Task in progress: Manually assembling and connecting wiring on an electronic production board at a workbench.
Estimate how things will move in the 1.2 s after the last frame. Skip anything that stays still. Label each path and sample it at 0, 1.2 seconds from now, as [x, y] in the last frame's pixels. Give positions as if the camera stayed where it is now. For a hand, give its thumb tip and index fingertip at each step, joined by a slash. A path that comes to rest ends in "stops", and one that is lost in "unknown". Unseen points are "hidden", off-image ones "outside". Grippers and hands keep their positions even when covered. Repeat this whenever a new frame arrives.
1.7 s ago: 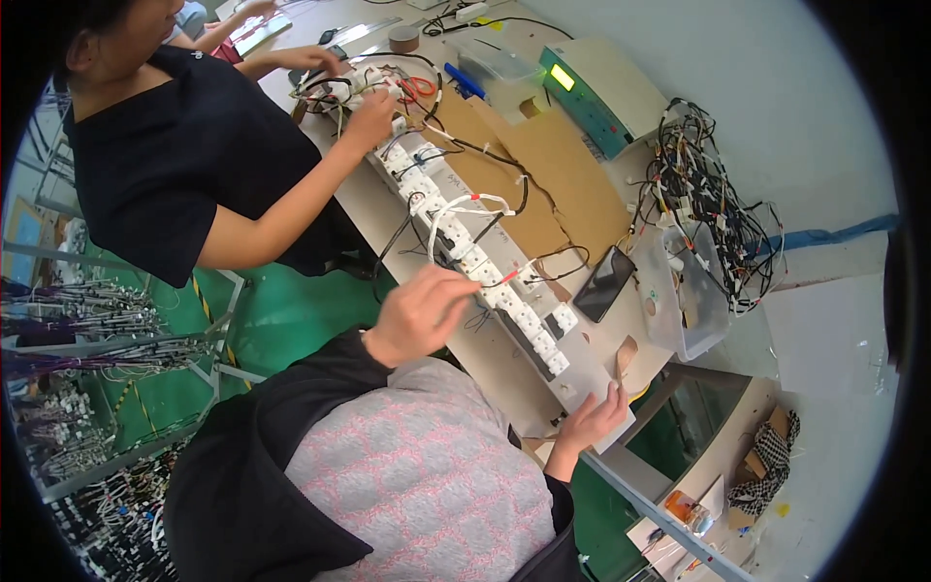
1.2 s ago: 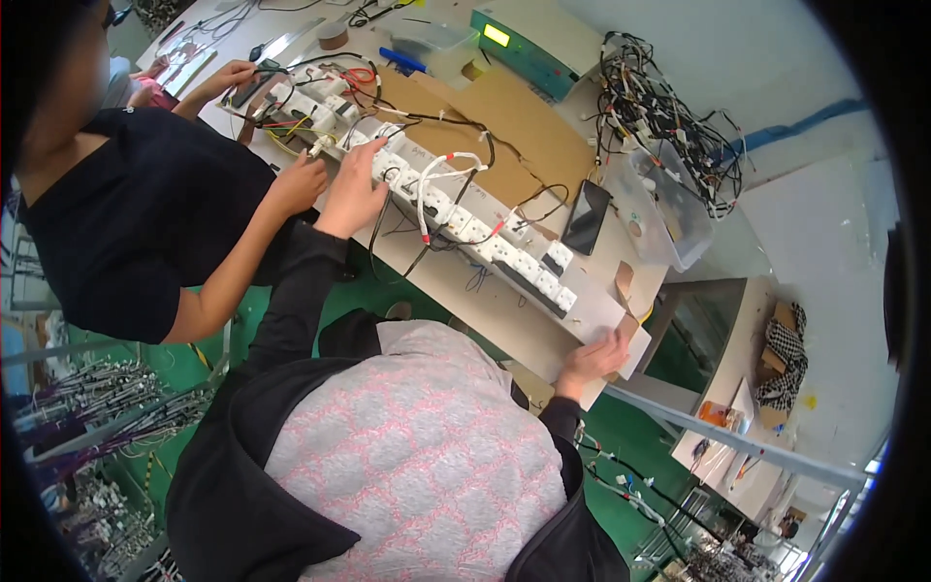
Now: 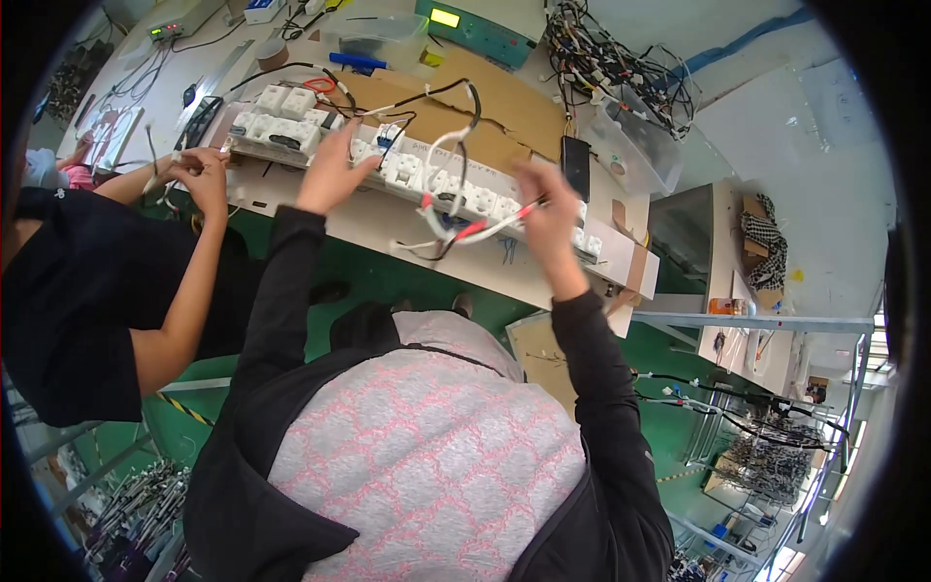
black wire harness with white and red sleeves: [463, 135] [378, 241]
left hand: [371, 154]/[363, 129] [360, 211]/[357, 172]
right hand: [520, 176]/[517, 166] [459, 357]/[463, 333]

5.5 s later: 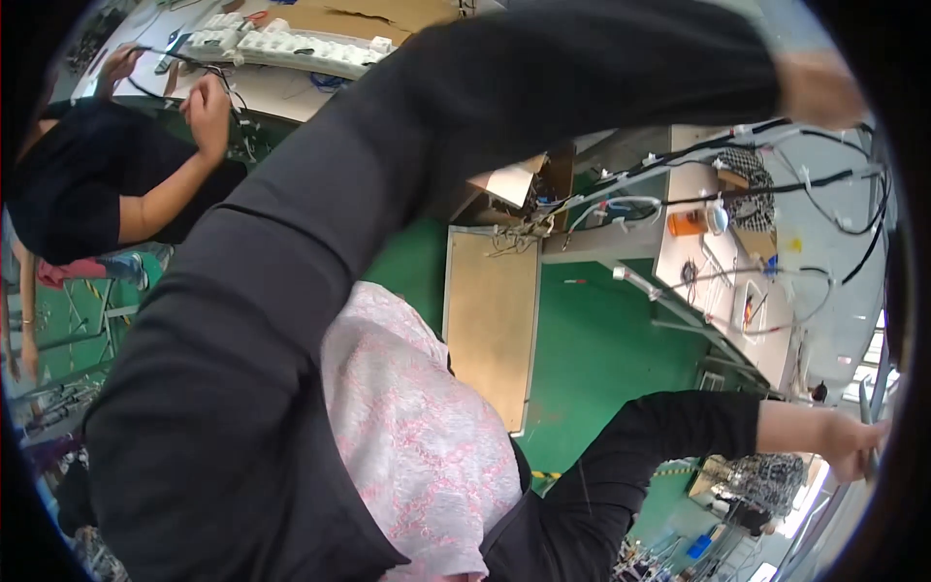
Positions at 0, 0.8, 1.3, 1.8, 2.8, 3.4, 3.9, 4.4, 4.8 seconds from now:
black wire harness with white and red sleeves: [858, 247] outside stops
black wire harness with white and red sleeves: [218, 76] [217, 82] [195, 12] outside [192, 13] [212, 2] [256, 15] [255, 7] outside
left hand: [592, 175]/[591, 160] [280, 131]/[269, 118] [274, 81]/[278, 93] [216, 49]/[225, 62] [257, 79]/[247, 85] [256, 82]/[258, 89] [231, 54]/[237, 62] [247, 22]/[251, 24] outside

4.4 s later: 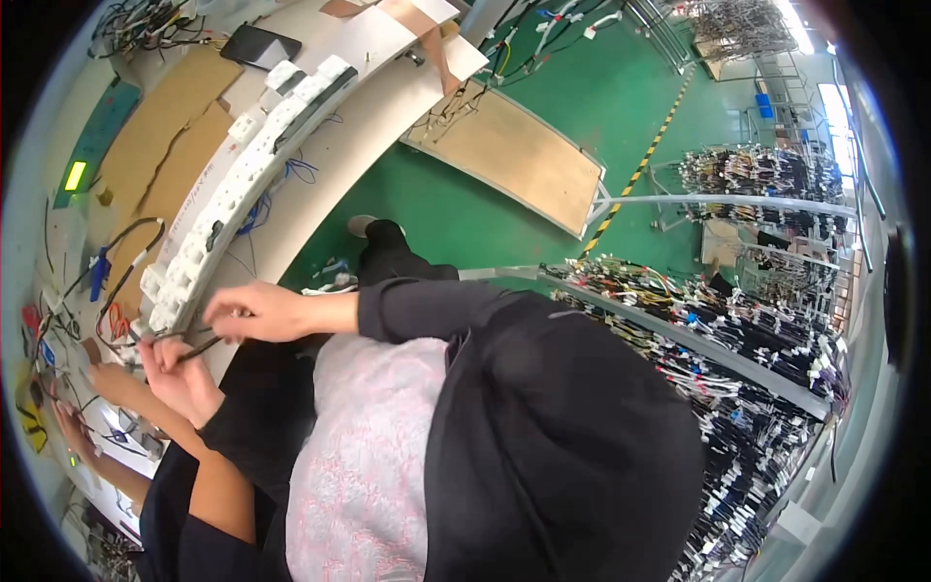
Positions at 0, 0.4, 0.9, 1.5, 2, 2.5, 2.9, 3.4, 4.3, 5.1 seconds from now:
black wire harness with white and red sleeves: [153, 335] [187, 285] [188, 266] [160, 308] [162, 307] [180, 289] [172, 270] [171, 276] [187, 297] [182, 281]
left hand: [142, 346]/[146, 340] [110, 298]/[108, 302] [176, 244]/[212, 237] [258, 285]/[242, 286] [211, 354]/[199, 362] [198, 319]/[192, 324] [195, 331]/[182, 320] [209, 337]/[197, 334] [222, 350]/[206, 348] [205, 345]/[191, 333]
right hand: [217, 329]/[216, 329] [172, 154]/[180, 182] [74, 126]/[54, 155] unknown

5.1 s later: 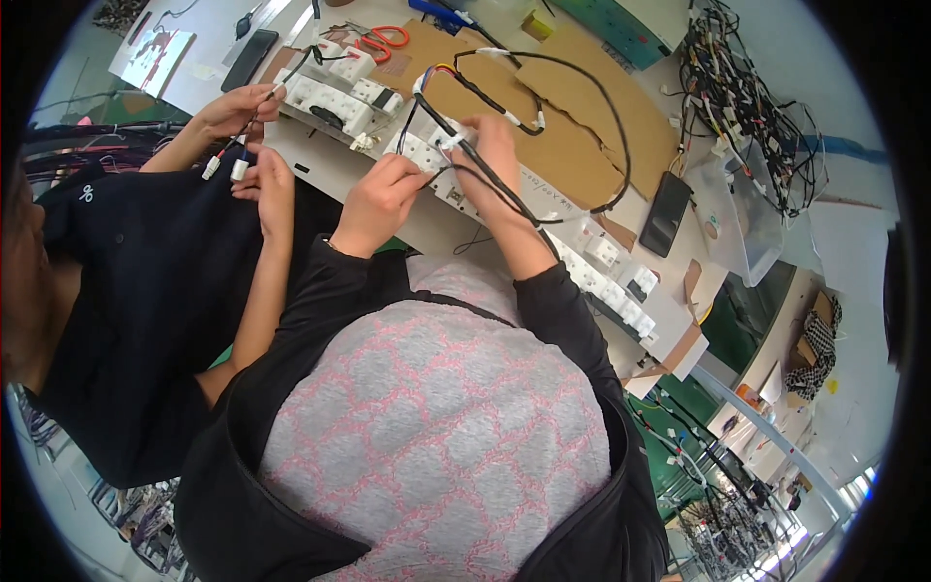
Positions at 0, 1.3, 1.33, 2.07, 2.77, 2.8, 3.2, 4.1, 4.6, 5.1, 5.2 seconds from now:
black wire harness with white and red sleeves: [477, 160] [572, 200] [575, 208] [506, 179] [613, 159] [605, 163] [561, 136] [549, 138] [482, 174] [510, 133] [521, 130]
left hand: [412, 189]/[427, 177] [525, 282]/[529, 269] [532, 296]/[538, 296] [505, 246]/[504, 246] [392, 230]/[397, 232] [390, 222]/[398, 227] [449, 188]/[452, 195] [455, 185]/[465, 173] [464, 195]/[466, 182] [471, 179]/[467, 171] [474, 173]/[469, 164]
right hand: [450, 153]/[475, 127] [552, 120]/[537, 117] [559, 106]/[542, 115] [531, 261]/[534, 246] [540, 249]/[533, 235] [534, 253]/[528, 240] [525, 205]/[520, 195] [516, 212]/[511, 194] [515, 209]/[509, 192] [517, 197]/[516, 189] [520, 189]/[523, 185]

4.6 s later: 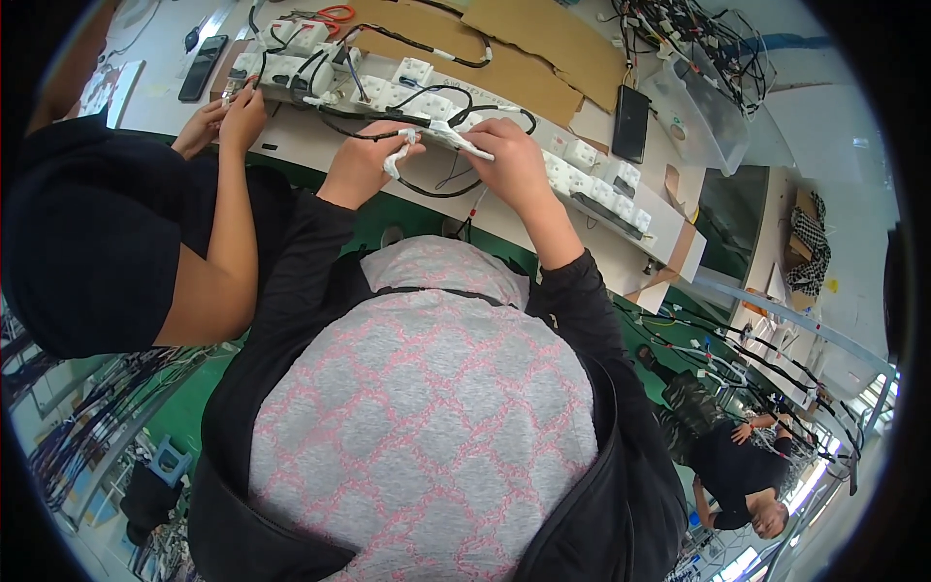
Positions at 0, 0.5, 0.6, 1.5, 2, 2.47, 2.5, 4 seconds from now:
black wire harness with white and red sleeves: [429, 124] [448, 76] [459, 71] [436, 74] [403, 125] [419, 85] [427, 76] [460, 55]
left hand: [416, 149]/[414, 135] [419, 131]/[413, 125] [421, 123]/[414, 117] [413, 136]/[418, 121] [420, 125]/[411, 105] [411, 147]/[385, 153] [416, 148]/[393, 157] [508, 220]/[500, 230]
right hand: [473, 151]/[462, 135] [471, 137]/[469, 131] [473, 130]/[475, 126] [468, 133]/[474, 121] [459, 152]/[448, 134] [458, 135]/[473, 111] [458, 137]/[475, 111] [549, 189]/[561, 157]

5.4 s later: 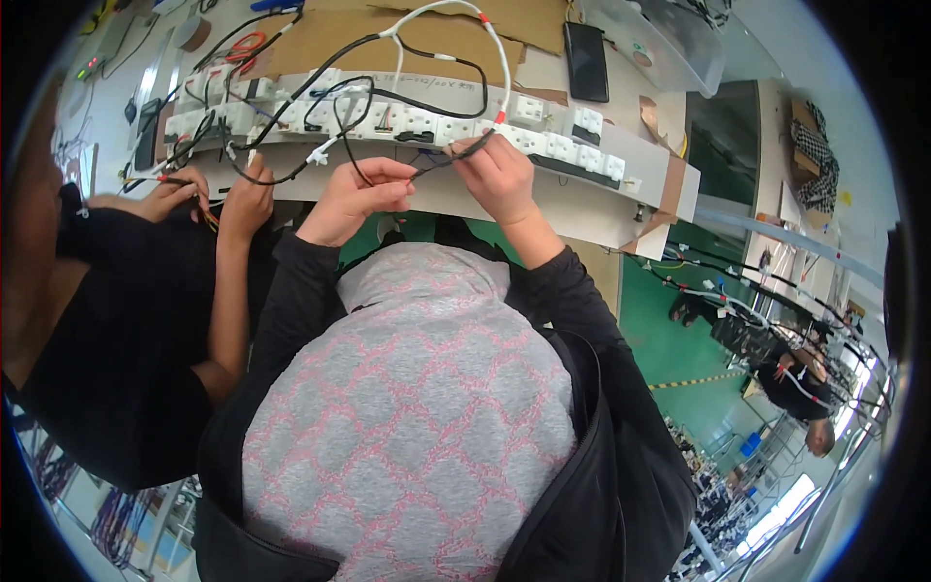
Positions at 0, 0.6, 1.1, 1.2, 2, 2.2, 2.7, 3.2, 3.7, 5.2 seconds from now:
black wire harness with white and red sleeves: [390, 33] [388, 39] [405, 40] [415, 40] [400, 33] [397, 32] [385, 29] [337, 22] [303, 19] [286, 34]
left hand: [400, 188]/[412, 174] [408, 164]/[419, 152] [401, 150]/[416, 144] [403, 147]/[418, 141] [441, 222]/[441, 217] [434, 226]/[437, 231] [403, 87]/[451, 110] [344, 46]/[404, 55] [389, 132]/[386, 126] [388, 151]/[374, 158]
right hand: [458, 155]/[462, 148] [466, 141]/[477, 125] [463, 135]/[483, 126] [464, 138]/[492, 126] [489, 155]/[495, 149] [494, 152]/[500, 146] [477, 137]/[488, 110] [439, 134]/[446, 91] [408, 129]/[408, 96] [419, 213]/[421, 184]

